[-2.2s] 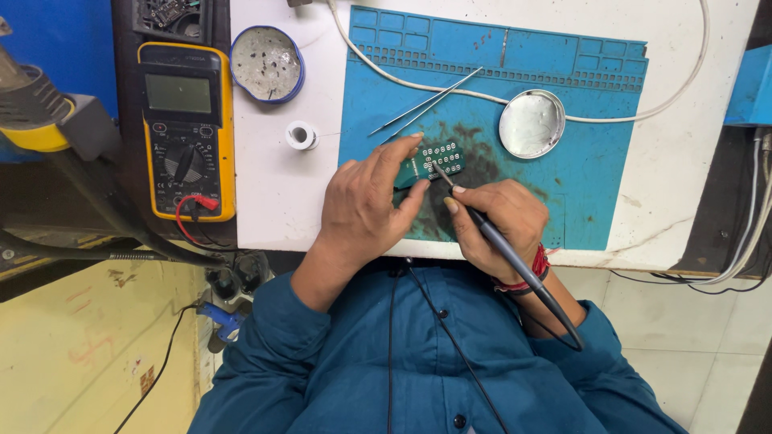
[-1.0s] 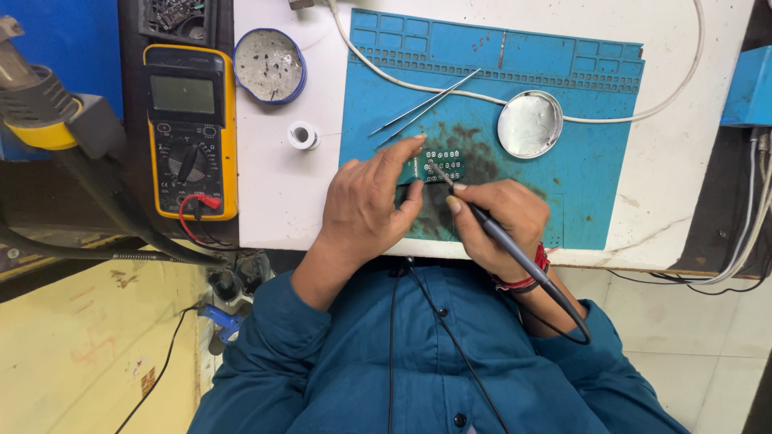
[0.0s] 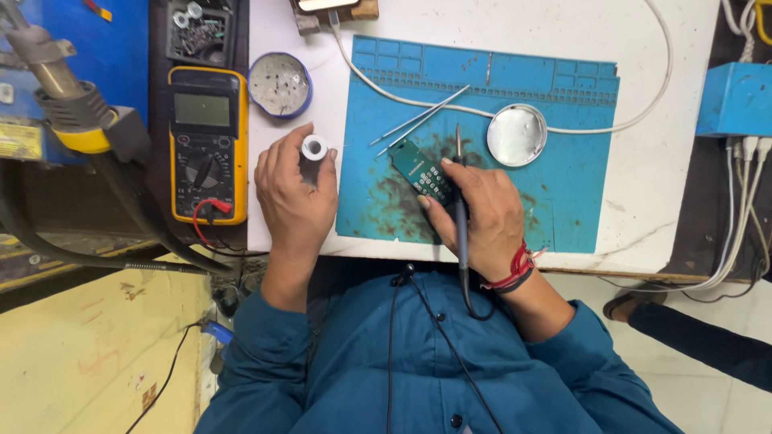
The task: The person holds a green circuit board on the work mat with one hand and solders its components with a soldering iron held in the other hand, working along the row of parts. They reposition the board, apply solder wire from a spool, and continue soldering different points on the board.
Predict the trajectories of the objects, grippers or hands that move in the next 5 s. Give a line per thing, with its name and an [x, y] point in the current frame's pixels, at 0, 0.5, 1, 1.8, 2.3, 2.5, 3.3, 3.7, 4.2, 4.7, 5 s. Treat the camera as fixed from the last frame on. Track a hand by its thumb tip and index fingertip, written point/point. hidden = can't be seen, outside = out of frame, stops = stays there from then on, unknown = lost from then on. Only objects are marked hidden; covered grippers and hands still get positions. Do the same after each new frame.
grey soldering iron: [461, 217] [484, 225] [485, 247] [485, 247] [486, 247] [484, 248] stops
white solder wire spool: [312, 152] [382, 181] [395, 188] [402, 192] stops
left hand: [331, 156]/[310, 130] [402, 185]/[386, 174] [401, 189]/[397, 175] [401, 195]/[404, 176] stops
right hand: [427, 201]/[449, 161] [455, 195]/[472, 167] [446, 210]/[453, 198] [442, 212]/[449, 201] [448, 211]/[455, 200] [442, 211]/[451, 201] [443, 211]/[448, 200] stops

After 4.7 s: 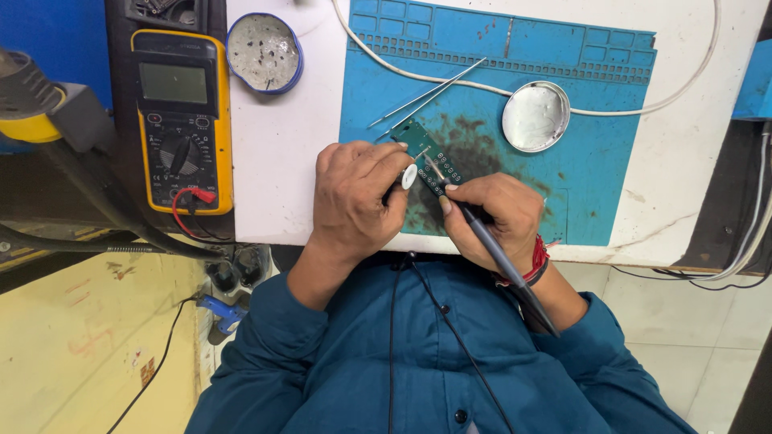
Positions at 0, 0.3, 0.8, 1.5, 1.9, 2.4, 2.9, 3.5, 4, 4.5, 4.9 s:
grey soldering iron: [487, 240] [487, 239] [488, 238] [487, 240] [485, 241] [482, 242] [482, 242] [496, 233] [499, 230] [494, 232] [493, 232]
white solder wire spool: [405, 177] [405, 177] [402, 176] [405, 179] [405, 180] [407, 181] [407, 181] [406, 175] [416, 169] stops
left hand: [403, 179]/[410, 162] [403, 178]/[409, 162] [401, 178]/[407, 160] [400, 181]/[406, 163] [401, 183]/[408, 163] [399, 185]/[409, 161] [398, 185]/[409, 162] [404, 177]/[409, 155] [414, 174]/[420, 145] stops
right hand: [446, 199]/[454, 191] [445, 200]/[452, 192] [445, 199]/[453, 189] [445, 200]/[452, 190] [442, 203]/[450, 193] [441, 203]/[446, 195] [440, 202]/[444, 195] [455, 189]/[463, 180] [460, 187]/[468, 178] [452, 191]/[460, 183] [454, 190]/[460, 182]

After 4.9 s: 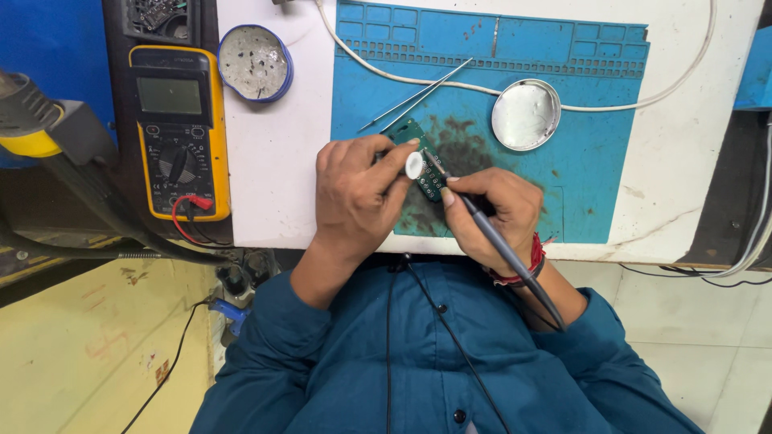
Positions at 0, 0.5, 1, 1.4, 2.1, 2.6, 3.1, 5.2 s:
grey soldering iron: [490, 231] [496, 227] [495, 228] [493, 227] [493, 229] [490, 231] [490, 231] [517, 205]
white solder wire spool: [413, 165] [305, 148] [311, 143] stops
left hand: [407, 173]/[413, 142] [327, 153]/[297, 121] [425, 188]/[403, 108] [428, 190]/[407, 111] [430, 189]/[410, 115] [430, 189]/[411, 116] [430, 190]/[411, 115] [314, 20]/outside
right hand: [450, 191]/[456, 182] [454, 186]/[464, 177] [454, 186]/[462, 179] [454, 189]/[461, 180] [453, 193]/[460, 183] [451, 195]/[457, 183] [449, 195]/[456, 184] [490, 169]/[496, 145]

